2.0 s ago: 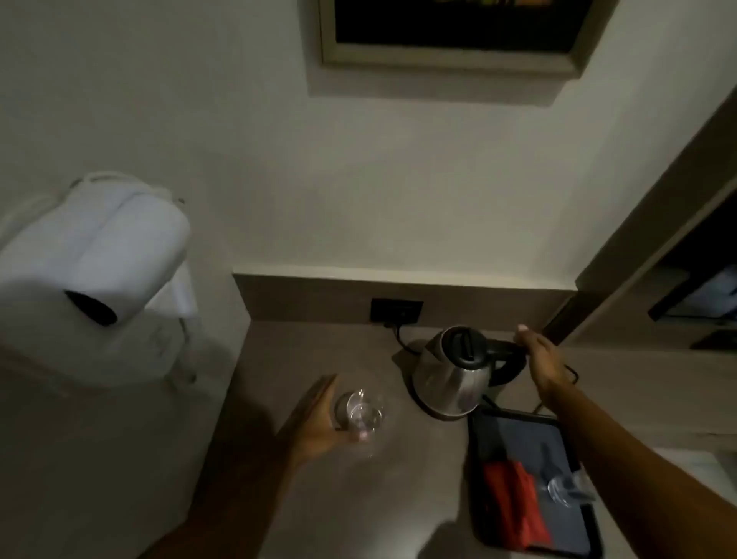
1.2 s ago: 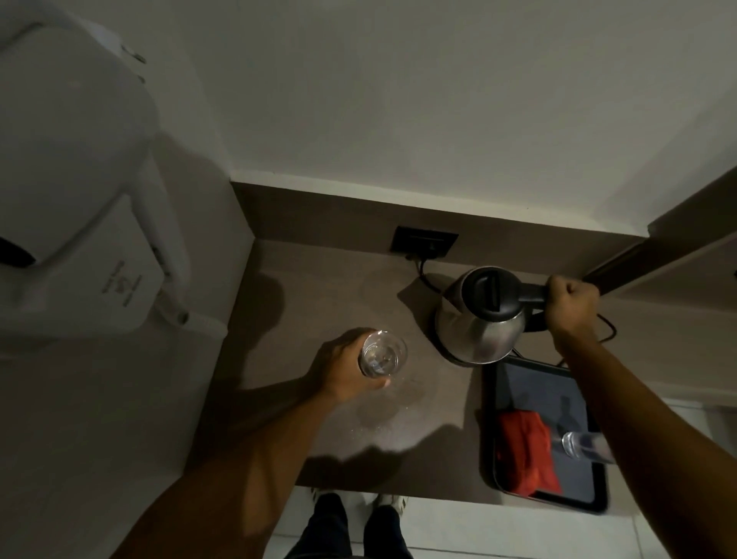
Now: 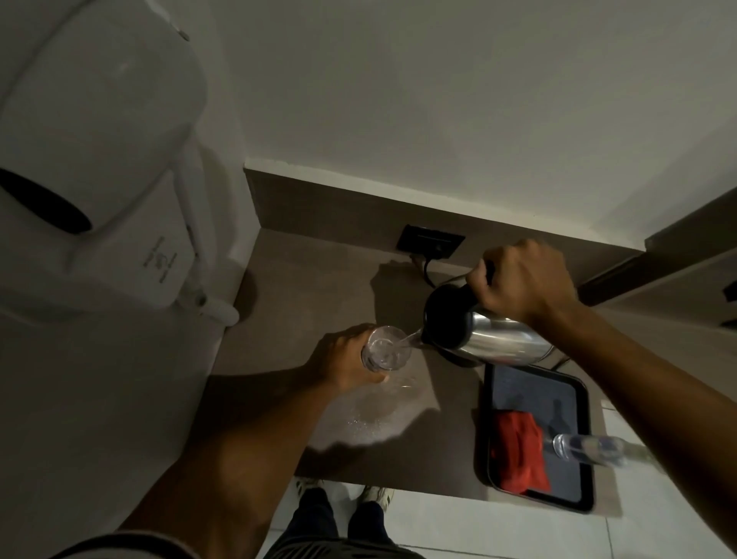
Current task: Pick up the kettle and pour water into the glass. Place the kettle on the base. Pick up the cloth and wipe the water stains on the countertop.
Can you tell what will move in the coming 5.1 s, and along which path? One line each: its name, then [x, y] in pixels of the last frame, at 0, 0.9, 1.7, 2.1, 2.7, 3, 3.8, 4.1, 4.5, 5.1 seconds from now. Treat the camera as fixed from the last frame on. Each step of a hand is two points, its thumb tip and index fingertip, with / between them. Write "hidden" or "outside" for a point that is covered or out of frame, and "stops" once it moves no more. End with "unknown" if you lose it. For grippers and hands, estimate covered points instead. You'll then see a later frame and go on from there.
stainless steel electric kettle: [483, 326] [513, 326] [511, 324] [500, 326] [483, 305] [487, 311] [491, 317] stops
red cloth: [521, 451] [521, 451] [521, 451] [521, 451] [521, 451] [521, 451] [521, 451] [515, 436] [507, 424] [428, 382]
left hand: [393, 377]/[381, 329] [392, 381]/[380, 330] [391, 381]/[378, 329] [393, 381]/[379, 331] [392, 380]/[381, 326] [392, 379]/[380, 326] [396, 384]/[381, 330] [391, 384]/[378, 330] [383, 389]/[376, 333] [305, 385]/[300, 353]
right hand: [479, 259]/[500, 285] [499, 247]/[526, 270] [491, 245]/[523, 270] [488, 249]/[514, 275] [543, 263]/[535, 288] [559, 280]/[546, 298] [531, 369]/[549, 355] [500, 447]/[514, 421] [512, 453]/[515, 418] [413, 398]/[432, 372]

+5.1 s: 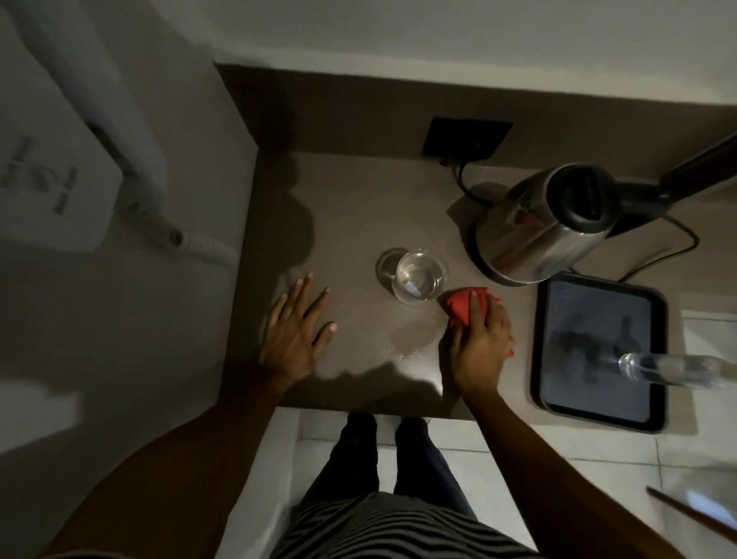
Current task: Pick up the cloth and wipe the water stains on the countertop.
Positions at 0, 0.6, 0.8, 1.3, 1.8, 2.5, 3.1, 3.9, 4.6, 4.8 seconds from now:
red cloth: [471, 308] [467, 314] [437, 327] [485, 309] [417, 342] [403, 362] [406, 367] [474, 312] [448, 317] [456, 314]
right hand: [455, 325]/[475, 296] [460, 329]/[473, 301] [418, 339]/[436, 314] [475, 325]/[495, 299] [418, 358]/[409, 336] [406, 379]/[396, 352] [411, 380]/[400, 357] [470, 330]/[485, 299] [449, 336]/[454, 302] [447, 330]/[468, 298]

